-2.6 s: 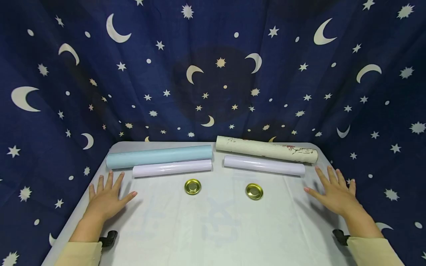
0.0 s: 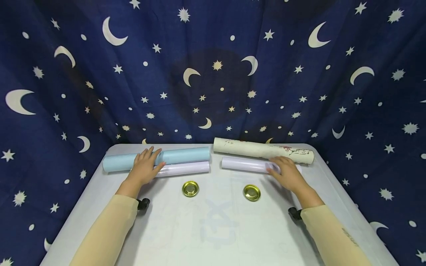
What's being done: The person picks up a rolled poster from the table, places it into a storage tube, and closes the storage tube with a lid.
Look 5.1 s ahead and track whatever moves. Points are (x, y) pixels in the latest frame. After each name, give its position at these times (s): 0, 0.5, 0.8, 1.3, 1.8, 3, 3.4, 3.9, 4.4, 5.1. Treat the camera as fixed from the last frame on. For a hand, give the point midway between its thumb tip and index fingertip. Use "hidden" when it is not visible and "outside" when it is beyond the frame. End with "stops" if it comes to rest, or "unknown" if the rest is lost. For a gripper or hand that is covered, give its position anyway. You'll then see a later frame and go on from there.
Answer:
light blue storage tube: (157, 158) (157, 158) (157, 158) (157, 158) (157, 158) (158, 161) (153, 159) (152, 160) (154, 164) (157, 168)
rolled lavender poster: (262, 166) (262, 166) (262, 167) (262, 167) (262, 168) (265, 170) (269, 167) (272, 161) (269, 159) (264, 161)
rolled lavender poster: (170, 170) (170, 170) (170, 170) (170, 170) (171, 170) (171, 178) (172, 182) stops
left hand: (169, 156) (168, 153) (170, 153) (170, 154) (170, 156) (172, 158) (167, 156) (165, 157) (167, 161) (170, 166)
right hand: (276, 164) (272, 165) (270, 166) (269, 166) (268, 167) (272, 170) (275, 167) (278, 162) (275, 159) (271, 161)

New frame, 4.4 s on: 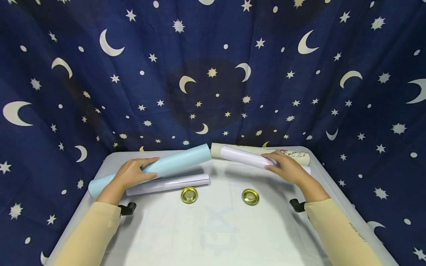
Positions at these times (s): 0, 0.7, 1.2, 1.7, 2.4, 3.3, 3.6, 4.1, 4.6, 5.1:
light blue storage tube: (152, 170) (155, 174) (157, 177) (160, 176) (162, 176) (161, 177) (161, 177) (161, 177) stops
rolled lavender poster: (265, 162) (261, 164) (255, 165) (248, 164) (238, 163) (234, 164) stops
left hand: (165, 167) (168, 172) (170, 176) (172, 175) (176, 174) stops
right hand: (271, 162) (267, 164) (262, 166) (255, 165) (245, 164) (257, 157) (265, 158) (267, 161) (263, 161) (254, 162)

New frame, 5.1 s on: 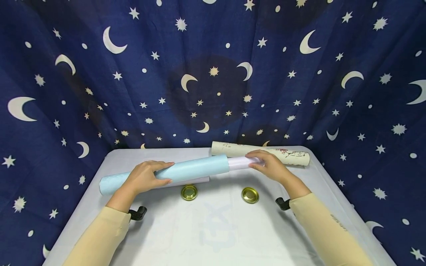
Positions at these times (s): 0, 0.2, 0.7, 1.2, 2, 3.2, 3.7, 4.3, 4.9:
right hand: (255, 161) (251, 162) (251, 159) (263, 154) (262, 157) (251, 162) (244, 166) (242, 166) (249, 167)

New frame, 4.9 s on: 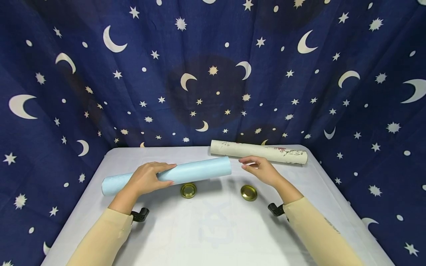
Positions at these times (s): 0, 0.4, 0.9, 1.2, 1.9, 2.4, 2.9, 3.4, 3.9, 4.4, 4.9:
gold round lid: (248, 193) (248, 193) (248, 193) (248, 193) (248, 192) (249, 192) (249, 192) (250, 186) (252, 175) (247, 167) (243, 163)
right hand: (247, 164) (253, 170) (258, 182) (256, 187) (254, 192) (254, 195) (254, 195) (255, 190) (256, 177) (253, 168) (249, 162)

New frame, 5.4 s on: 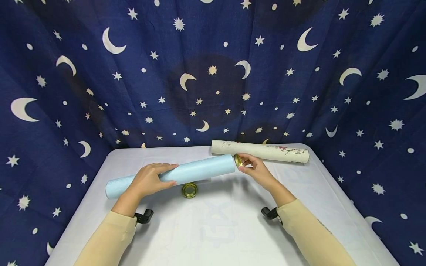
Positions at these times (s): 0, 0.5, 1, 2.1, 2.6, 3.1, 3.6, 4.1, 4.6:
light blue storage tube: (171, 176) (171, 176) (172, 177) (173, 181) stops

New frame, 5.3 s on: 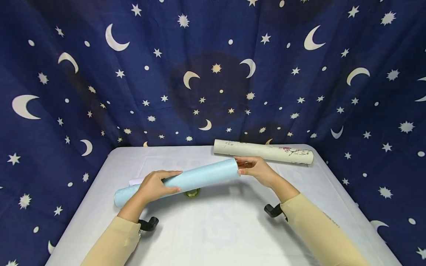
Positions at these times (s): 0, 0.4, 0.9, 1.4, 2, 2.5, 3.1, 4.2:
light blue storage tube: (176, 183) (177, 183) (177, 183) (177, 184) (177, 184) (175, 183) (170, 179) (160, 164)
left hand: (188, 181) (188, 182) (189, 182) (190, 183) (190, 183) (188, 183) (184, 177) (175, 161)
right hand: (243, 165) (243, 166) (243, 167) (244, 169) (244, 168) (243, 169) (254, 165) (268, 157)

